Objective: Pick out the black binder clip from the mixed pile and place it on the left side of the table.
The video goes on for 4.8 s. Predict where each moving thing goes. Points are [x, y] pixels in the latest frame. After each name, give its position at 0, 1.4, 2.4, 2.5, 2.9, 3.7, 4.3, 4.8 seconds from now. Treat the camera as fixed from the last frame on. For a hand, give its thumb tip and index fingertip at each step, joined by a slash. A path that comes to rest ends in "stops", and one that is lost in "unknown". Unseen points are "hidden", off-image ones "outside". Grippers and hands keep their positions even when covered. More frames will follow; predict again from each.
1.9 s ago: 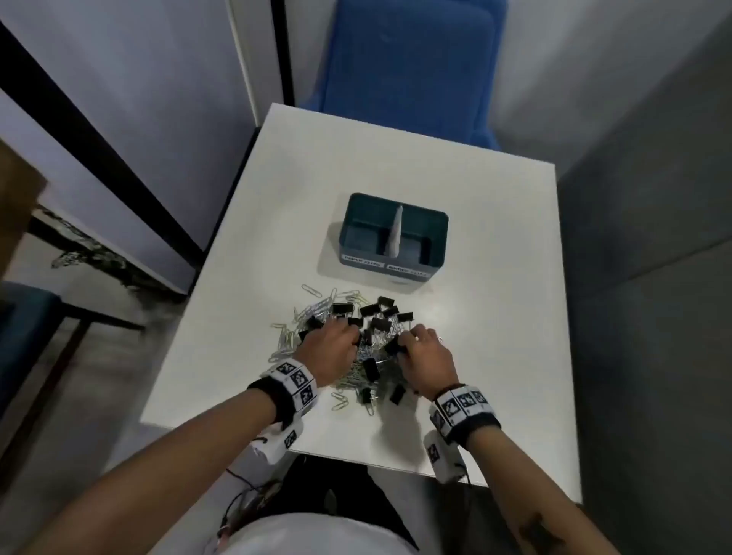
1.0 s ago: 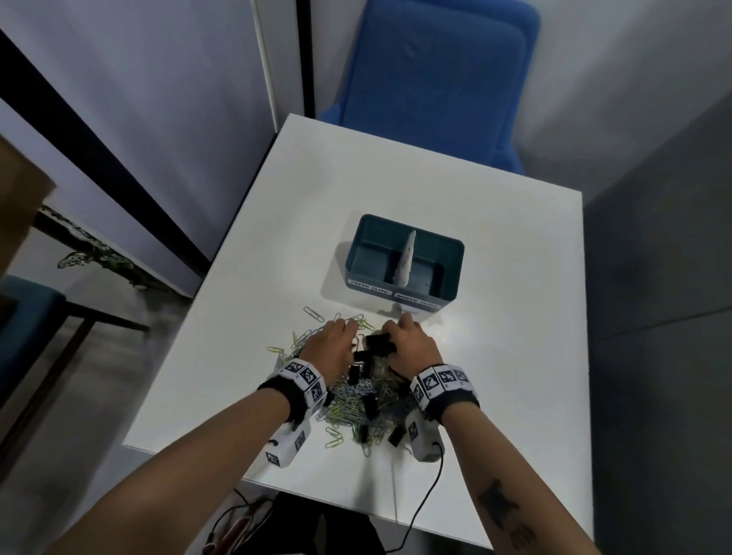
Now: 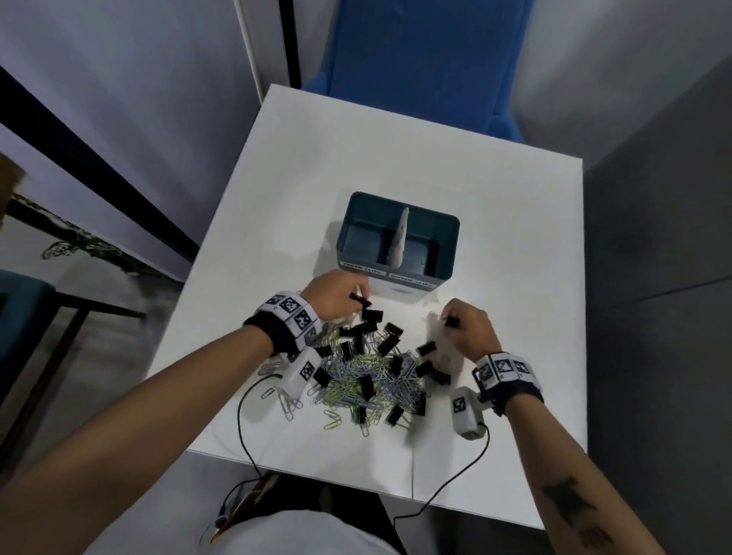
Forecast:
black binder clip: [360, 301] [256, 297] stops
black binder clip: hidden hidden [309, 329] [309, 329] [319, 336] [237, 323] [227, 350] [227, 350]
black binder clip: hidden hidden [295, 349] [295, 349] [295, 349] [295, 349] [304, 351] [321, 343]
black binder clip: [452, 323] [486, 360] stops
black binder clip: hidden [390, 334] [491, 333] stops
black binder clip: hidden hidden [387, 325] [387, 325] [386, 328] [468, 334] [471, 343] [475, 352]
left hand: [360, 306]/[367, 300] [354, 317]/[364, 308] [260, 284]/[264, 266] [267, 294]/[271, 271] [320, 348]/[321, 325] [243, 335]/[240, 317] [305, 363]/[309, 329] [318, 356]/[322, 336]
right hand: [451, 329]/[444, 323] [395, 343]/[397, 332] [480, 336]/[485, 334] [482, 332]/[486, 324] [383, 341]/[386, 317] [459, 342]/[466, 328] [444, 372]/[451, 357] [434, 380]/[441, 370]

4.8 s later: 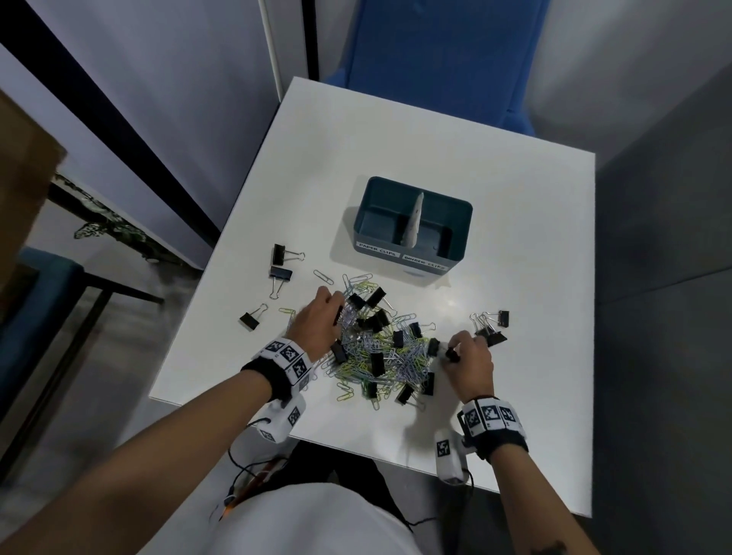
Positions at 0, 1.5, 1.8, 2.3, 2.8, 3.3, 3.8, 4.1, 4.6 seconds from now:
black binder clip: [339, 314] [271, 282] stops
black binder clip: hidden [365, 325] [374, 323] [362, 316] [350, 309] [275, 306] [282, 311] stops
black binder clip: [453, 355] [478, 351] stops
black binder clip: hidden [443, 379] [442, 380] [457, 377] [478, 376] [499, 375] stops
black binder clip: [432, 347] [432, 347] [432, 347] [432, 347] [432, 347] [437, 337] [485, 335] stops
black binder clip: [375, 298] [375, 298] [375, 298] [375, 298] [375, 298] [375, 298] [375, 298] [375, 298] [392, 300]
left hand: [334, 331]/[338, 312] [316, 352]/[322, 322] [368, 342]/[364, 316] [365, 333]/[372, 317] [355, 324]/[355, 309] [273, 316]/[271, 305] [362, 311]/[358, 290] [379, 315]/[368, 297] [372, 319]/[366, 302]
right hand: [443, 359]/[450, 349] [436, 386]/[446, 364] [433, 390]/[439, 371] [445, 376]/[455, 369] [476, 365]/[487, 358] [438, 345]/[436, 333] [484, 346]/[485, 335] [456, 321]/[458, 312] [395, 311]/[389, 300]

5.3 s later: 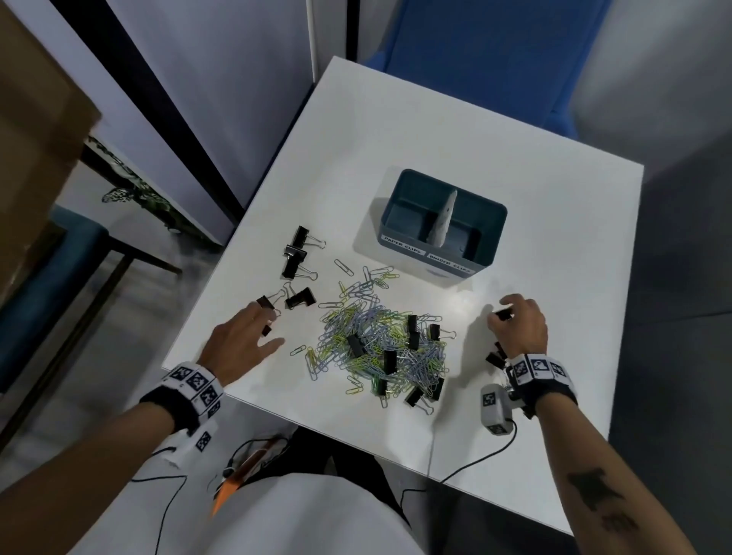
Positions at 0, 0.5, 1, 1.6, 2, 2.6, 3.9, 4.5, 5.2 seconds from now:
black binder clip: [356, 346] [356, 346] [371, 341] [373, 321] [328, 301] hidden [288, 323] stops
black binder clip: [390, 362] [390, 362] [390, 362] [390, 362] [390, 362] [390, 362] [393, 369] [410, 351] [299, 265]
black binder clip: [437, 388] [437, 388] [436, 378] [477, 373] [504, 360] [470, 345] [512, 345] hidden hidden
black binder clip: [435, 332] [435, 332] [435, 332] [435, 332] [435, 332] [435, 332] [435, 332] [440, 320] [505, 332]
left hand: [282, 346]/[274, 324] [352, 363]/[348, 333] [369, 356]/[373, 327] [376, 323]/[371, 325] [329, 302]/[331, 308] [340, 328]/[342, 309] [387, 385]/[394, 356] [406, 354]/[409, 348] [304, 270]/[301, 265]
right hand: [492, 314]/[501, 305] [427, 382]/[455, 353] [421, 391]/[437, 371] [461, 377]/[472, 363] [493, 367]/[502, 359] [466, 335]/[475, 327] [508, 350]/[510, 340] [435, 327]/[441, 320] [496, 338]/[493, 328]

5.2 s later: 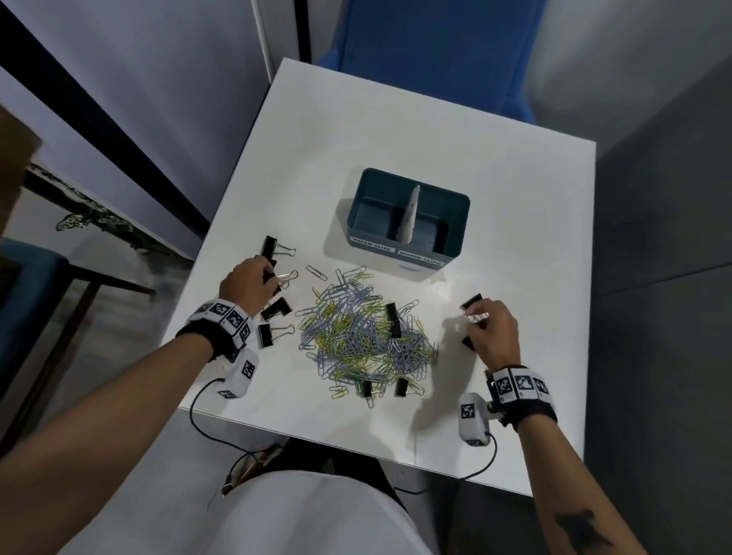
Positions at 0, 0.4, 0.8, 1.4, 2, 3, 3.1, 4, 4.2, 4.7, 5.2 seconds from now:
black binder clip: [270, 276] [276, 290] stops
small black binder clip: [365, 388] [365, 388] hidden hidden [254, 302] [252, 297] stops
black binder clip: [396, 328] [396, 328] [396, 328] [396, 328] [396, 328] [395, 320] [394, 322] hidden hidden hidden [287, 283]
black binder clip: [391, 311] [391, 311] [391, 311] [391, 311] [391, 311] hidden hidden [346, 294] [359, 293] [368, 292] [384, 295]
black binder clip: [478, 319] [494, 330] [516, 327] stops
black binder clip: [401, 387] [401, 387] [401, 387] [389, 370] [395, 376] [476, 334] [476, 336] [480, 360] stops
left hand: [275, 280]/[272, 276] [345, 354]/[346, 346] [351, 400]/[369, 395] [360, 355]/[363, 351] [253, 309]/[258, 305] [392, 328]/[395, 314] [388, 327]/[392, 316] [336, 293]/[344, 285] [346, 294]/[353, 285] [354, 297]/[365, 285] [287, 290]/[297, 287]
right hand: [471, 325]/[467, 317] [489, 342]/[487, 328] [398, 406]/[400, 381] [390, 383]/[393, 371] [393, 382]/[389, 362] [474, 339]/[473, 330] [456, 338]/[457, 327] [373, 329]/[376, 306] [350, 321]/[351, 306] [379, 314]/[374, 318] [396, 315]/[389, 319]

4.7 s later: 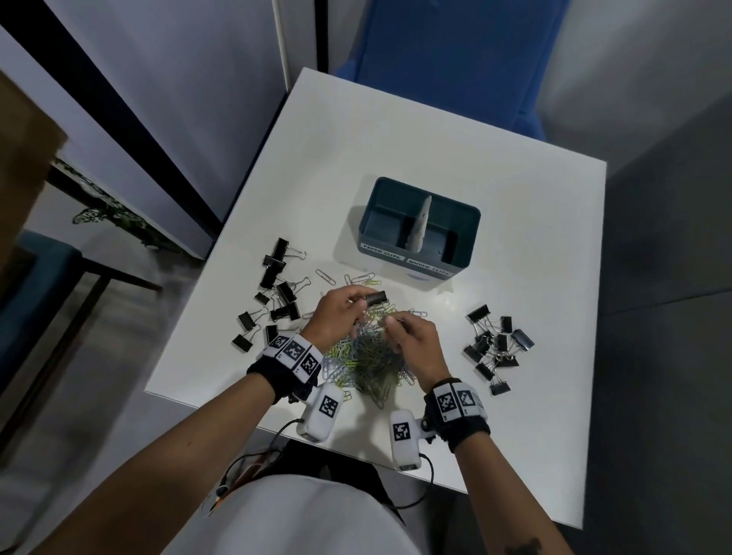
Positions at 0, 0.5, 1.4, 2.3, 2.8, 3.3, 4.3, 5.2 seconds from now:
black binder clip: [376, 299] [392, 302] [377, 314] [366, 311] [292, 295] [285, 295] [273, 296] [273, 296]
pile of colorful paper clips: [366, 356] [366, 356] [366, 356] [366, 356] [366, 356] [366, 356] [368, 345] [373, 339]
left hand: [363, 303]/[374, 291] [296, 292]/[307, 290] [389, 324]/[392, 318] [377, 319]/[376, 318] [299, 299]/[295, 298] [320, 291]/[316, 273] [362, 379]/[354, 325] [351, 371]/[361, 322]
right hand: [387, 320]/[382, 324] [403, 322]/[396, 326] [403, 319]/[396, 324] [427, 307]/[418, 310] [406, 351]/[405, 350] [411, 347]/[415, 327] [354, 324]/[352, 303] [379, 379]/[396, 319]

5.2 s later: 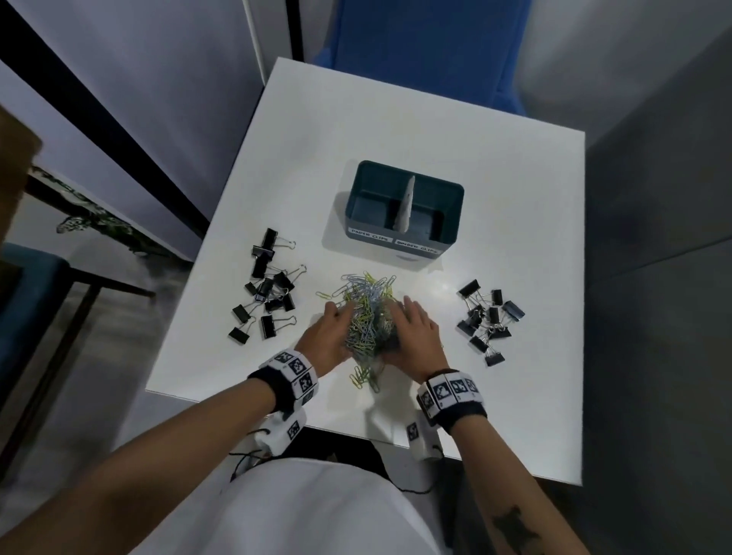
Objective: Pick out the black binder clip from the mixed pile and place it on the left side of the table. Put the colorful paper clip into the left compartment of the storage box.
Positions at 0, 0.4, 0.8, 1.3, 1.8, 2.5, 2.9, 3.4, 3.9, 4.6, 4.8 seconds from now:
small bunch of colorful paper clips: hidden hidden hidden hidden [361, 295] [386, 193] [365, 204] [365, 204] [365, 204] [365, 204] hidden
small bunch of colorful paper clips: hidden hidden hidden hidden [407, 317] [417, 280] [393, 183] [373, 205] [373, 205] [373, 205] hidden
small bunch of colorful paper clips: hidden hidden hidden hidden hidden hidden hidden hidden hidden [376, 257] [391, 199]
left hand: [348, 354]/[354, 305] [359, 393]/[361, 374] [355, 353]/[359, 341] [348, 349]/[364, 300] [353, 311]/[359, 306] [391, 184]/[393, 179] [338, 241]/[340, 240] [362, 321]/[369, 288] [363, 329]/[371, 291] [378, 261]/[379, 254] [389, 205]/[387, 201]
right hand: [377, 359]/[389, 300] [410, 363]/[418, 334] [402, 361]/[423, 317] [382, 353]/[394, 303] [416, 326]/[404, 316] [415, 280]/[405, 276] [401, 177]/[390, 173] [412, 274]/[411, 265] [383, 342]/[381, 293] [402, 311]/[395, 302] [405, 302]/[398, 296]

